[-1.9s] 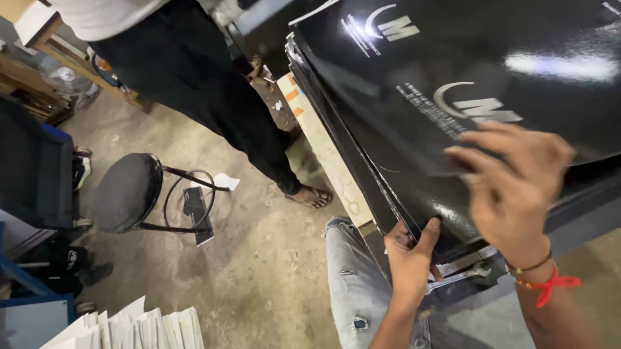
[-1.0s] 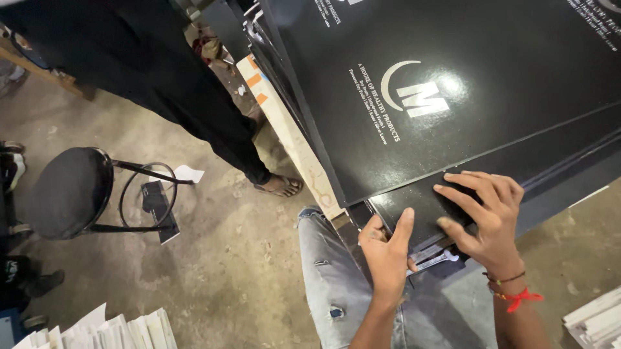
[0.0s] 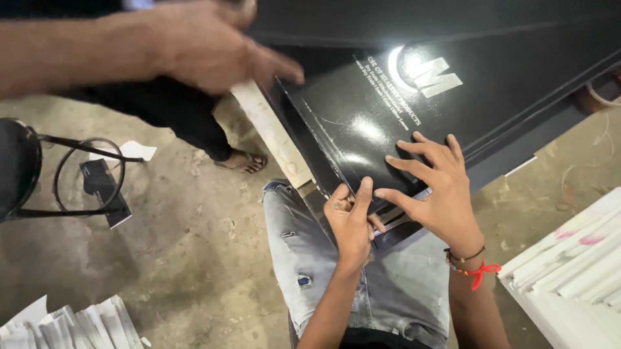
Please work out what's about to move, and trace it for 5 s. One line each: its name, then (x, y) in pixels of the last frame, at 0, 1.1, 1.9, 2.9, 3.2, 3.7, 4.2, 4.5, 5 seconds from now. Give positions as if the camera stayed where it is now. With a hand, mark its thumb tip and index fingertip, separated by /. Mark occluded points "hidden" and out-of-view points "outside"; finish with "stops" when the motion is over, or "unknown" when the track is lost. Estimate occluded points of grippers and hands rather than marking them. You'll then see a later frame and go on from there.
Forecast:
glossy black printed sheet: (456, 92) (416, 94) (413, 82) hidden hidden hidden hidden hidden hidden
glossy black printed sheet: hidden hidden (478, 131) (392, 45) (396, 44) (398, 45) (393, 53) (389, 43) (376, 25)
left hand: (366, 180)/(363, 200) (366, 184)/(367, 196) (371, 197)/(371, 191) (368, 192)/(370, 197) (369, 192)/(375, 196) (366, 190)/(370, 198) (367, 185)/(381, 187) (362, 179)/(376, 176) (352, 176)/(368, 176)
right hand: (380, 193)/(389, 160) (377, 198)/(382, 164) (332, 186)/(324, 157) (406, 190)/(396, 163) (416, 175)/(411, 164) (418, 172)/(416, 169) (418, 167)/(417, 158) (421, 164)/(422, 159) (389, 188)/(388, 175)

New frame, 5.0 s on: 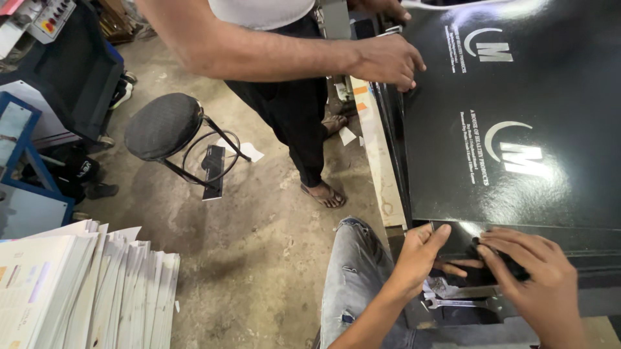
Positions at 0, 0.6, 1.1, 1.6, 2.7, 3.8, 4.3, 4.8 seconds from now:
glossy black printed sheet: (572, 240) (534, 129) (554, 124) (582, 112) (566, 16) hidden hidden hidden
glossy black printed sheet: hidden hidden hidden hidden outside (619, 133) outside outside
glossy black printed sheet: hidden hidden hidden hidden hidden (601, 224) (579, 211) (568, 202)
left hand: (446, 227)/(460, 236) (461, 230)/(462, 242) (451, 221)/(461, 243) (458, 236)/(465, 242) (446, 223)/(453, 242) (436, 234)/(441, 246) (431, 247)/(429, 237) (441, 242)/(444, 227)
right hand: (484, 251)/(488, 239) (467, 259)/(486, 227) (494, 237)/(506, 229) (550, 215)/(537, 196) (495, 226)/(496, 220) (455, 249)/(461, 227) (485, 241)/(491, 240) (492, 236)/(498, 233)

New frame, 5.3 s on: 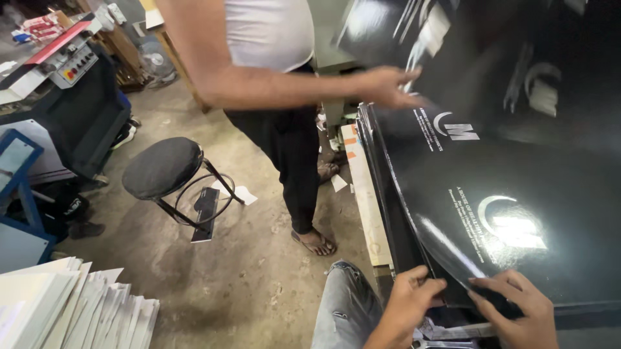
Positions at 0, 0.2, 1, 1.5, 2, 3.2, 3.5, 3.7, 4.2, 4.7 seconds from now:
glossy black printed sheet: (524, 199) (528, 178) (525, 167) (529, 147) (529, 147) hidden hidden hidden hidden hidden
glossy black printed sheet: hidden hidden (566, 285) (566, 285) (554, 266) (533, 166) (491, 162) stops
glossy black printed sheet: hidden hidden hidden hidden hidden (569, 283) (569, 283) (569, 283) (562, 281) (537, 278)
left hand: (441, 280)/(443, 279) (440, 282)/(444, 277) (441, 288)/(442, 282) (444, 282)/(445, 276) (436, 281)/(436, 289) (444, 295)/(443, 283) (446, 296)/(445, 284) (449, 296)/(446, 283) (441, 289)/(442, 289) (445, 299)/(443, 294)
right hand: (475, 298)/(476, 279) (476, 294)/(482, 281) (425, 269)/(420, 248) (461, 319)/(461, 280) (488, 293)/(485, 279) (446, 265)/(437, 249) (465, 316)/(472, 285) (464, 324)/(470, 289) (485, 299)/(485, 289) (493, 309)/(489, 288)

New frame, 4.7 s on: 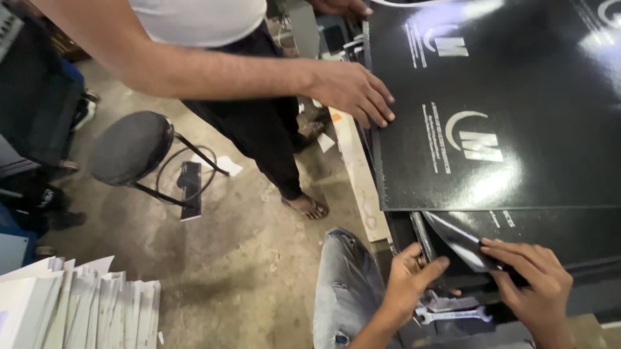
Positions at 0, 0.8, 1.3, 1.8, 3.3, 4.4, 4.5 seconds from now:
glossy black printed sheet: (543, 233) outside outside (608, 144) hidden hidden hidden
glossy black printed sheet: hidden hidden hidden hidden hidden (568, 256) (578, 248)
left hand: (444, 262)/(441, 257) (385, 258)/(391, 241) (428, 263)/(430, 251) (463, 264)/(465, 251) (438, 231)/(451, 238) (454, 258)/(454, 245) (454, 257)/(454, 246)
right hand: (494, 266)/(489, 246) (472, 273)/(483, 257) (489, 278)/(500, 255) (506, 251)/(503, 234) (507, 255)/(503, 235) (462, 236)/(461, 224) (483, 242)/(487, 228)

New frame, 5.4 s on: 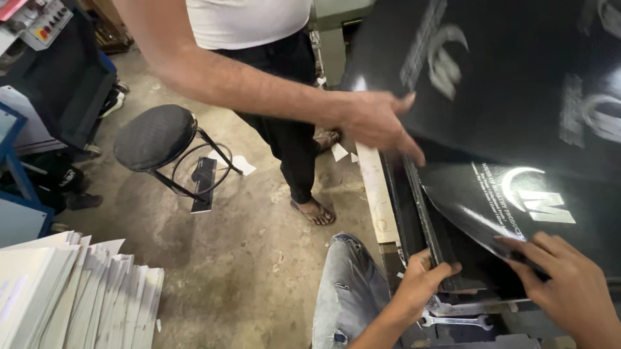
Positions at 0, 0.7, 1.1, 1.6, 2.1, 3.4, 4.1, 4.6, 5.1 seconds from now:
glossy black printed sheet: (543, 204) (549, 130) (538, 140) (538, 140) (538, 140) hidden hidden hidden hidden
glossy black printed sheet: hidden (582, 262) (582, 262) (602, 261) (583, 246) (528, 167) stops
glossy black printed sheet: hidden hidden hidden hidden hidden (616, 244) (588, 239) (595, 229) (593, 195)
left hand: (455, 265)/(458, 261) (461, 270)/(466, 264) (470, 265)/(467, 256) (473, 275)/(475, 270) (466, 277)/(469, 273) (467, 275)/(468, 263) (472, 258)/(472, 251) (463, 266)/(465, 250) (459, 291)/(460, 262)
right hand: (512, 266)/(509, 239) (462, 250)/(448, 224) (499, 289)/(508, 256) (501, 290)/(512, 269) (519, 274)/(518, 266) (494, 246)/(497, 234) (507, 267)/(506, 246) (542, 264)/(522, 241) (570, 249)/(548, 219)

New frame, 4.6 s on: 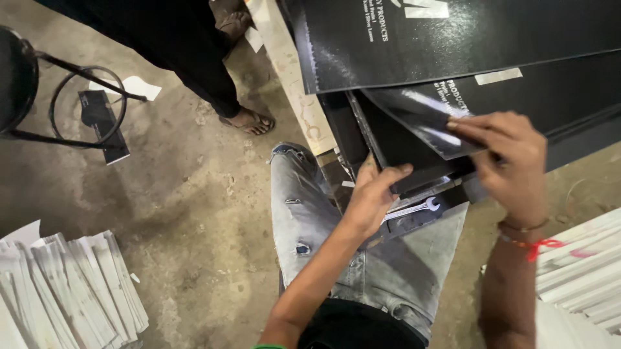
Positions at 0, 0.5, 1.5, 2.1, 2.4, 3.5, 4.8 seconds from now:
glossy black printed sheet: (534, 97) (540, 57) (466, 62) (466, 62) (466, 62) hidden hidden
glossy black printed sheet: hidden hidden (537, 122) (535, 116) (533, 121) (533, 25) (487, 37)
left hand: (400, 167)/(400, 147) (399, 190)/(397, 159) (415, 163)/(404, 154) (391, 169)/(394, 163) (398, 171)/(397, 156) (401, 169)/(380, 148) (405, 169)/(399, 145)
right hand: (476, 147)/(456, 127) (506, 129)/(484, 100) (435, 188)/(439, 144) (450, 149)/(440, 135) (440, 164)/(440, 140) (443, 154)/(447, 138) (416, 150)/(426, 118)

